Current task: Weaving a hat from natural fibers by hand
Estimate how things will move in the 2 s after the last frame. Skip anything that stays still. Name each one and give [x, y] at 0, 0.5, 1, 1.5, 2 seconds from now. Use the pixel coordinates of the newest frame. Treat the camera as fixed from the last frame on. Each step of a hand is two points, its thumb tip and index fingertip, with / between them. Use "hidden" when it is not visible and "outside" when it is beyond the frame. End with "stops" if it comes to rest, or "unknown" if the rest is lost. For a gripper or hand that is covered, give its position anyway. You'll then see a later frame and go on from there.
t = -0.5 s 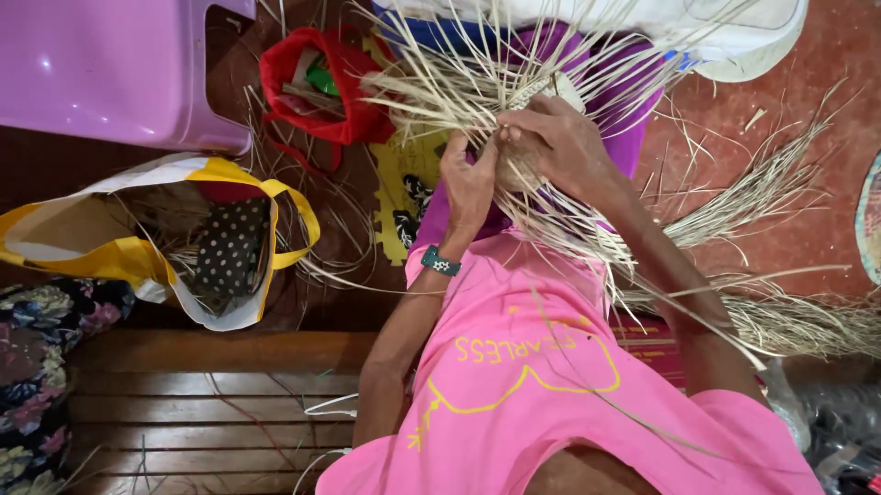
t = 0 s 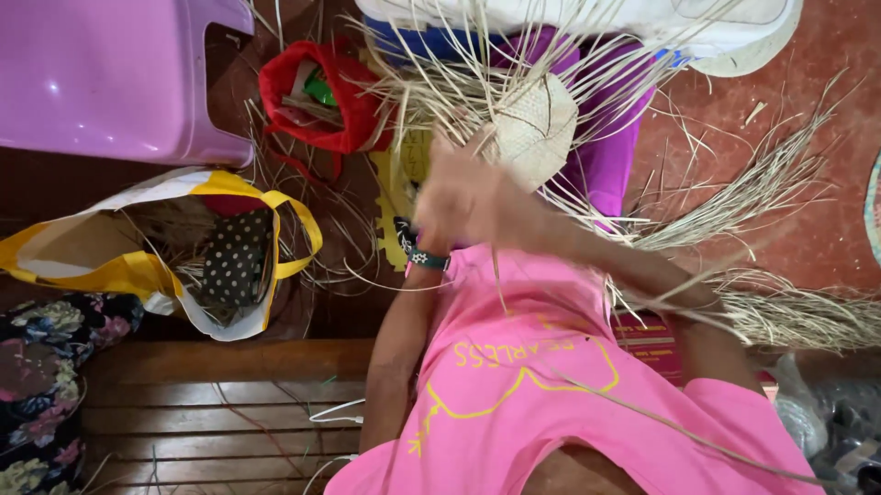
partly woven straw hat: [533, 128] [526, 130] [518, 133] [509, 138] [511, 139]
left hand: [488, 140]/[447, 125] [456, 181]/[460, 189] [461, 157]/[462, 174] [465, 151]/[468, 168] [472, 155]/[479, 164]
right hand: [426, 219]/[419, 207] [490, 133]/[480, 128] [496, 162]/[483, 139] [515, 111]/[482, 75] [472, 148]/[466, 140]

